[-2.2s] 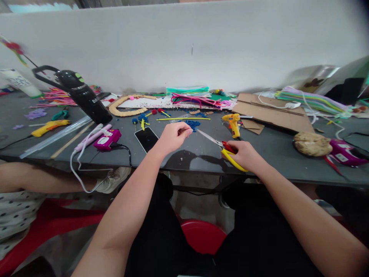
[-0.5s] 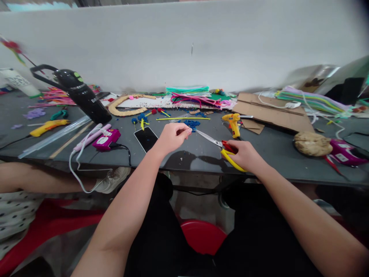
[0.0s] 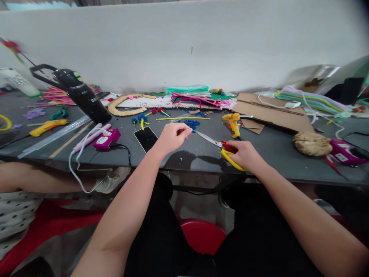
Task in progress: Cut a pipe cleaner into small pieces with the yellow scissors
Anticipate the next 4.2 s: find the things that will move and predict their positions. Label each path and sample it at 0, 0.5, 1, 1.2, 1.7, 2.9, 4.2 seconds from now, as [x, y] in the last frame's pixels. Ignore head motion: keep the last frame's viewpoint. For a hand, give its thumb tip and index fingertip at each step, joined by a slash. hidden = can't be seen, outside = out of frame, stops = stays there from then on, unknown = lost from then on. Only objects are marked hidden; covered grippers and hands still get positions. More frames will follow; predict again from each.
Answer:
short blue pipe cleaner piece: [193, 131] [193, 130] [193, 130] [193, 130] [193, 130] [194, 131] [162, 137]
left hand: [192, 130]/[188, 138] [191, 130]/[188, 138] [191, 130]/[189, 137] [191, 130]/[188, 138] [190, 131]/[190, 136] [190, 133]/[191, 136] [161, 137]/[161, 137]

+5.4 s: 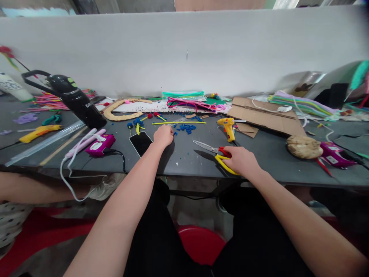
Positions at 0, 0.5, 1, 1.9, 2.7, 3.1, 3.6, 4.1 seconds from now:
yellow and red handled scissors: [218, 152] [217, 148] [217, 145] [209, 134] [211, 135] [215, 146] [213, 147] [212, 148]
short blue pipe cleaner piece: [175, 134] [177, 130] [185, 131] [201, 141] [197, 138] [181, 130] [184, 131] [185, 131]
left hand: [172, 135]/[173, 135] [174, 132]/[175, 132] [184, 134]/[186, 130] [201, 144]/[201, 141] [196, 137]/[194, 140] [179, 130]/[178, 134] [182, 131]/[181, 134] [182, 131]/[182, 134]
right hand: [223, 159]/[225, 158] [219, 155]/[225, 156] [213, 151]/[223, 155] [201, 141]/[209, 149] [203, 140]/[211, 148] [212, 153]/[225, 156] [212, 154]/[222, 156] [213, 155]/[222, 156]

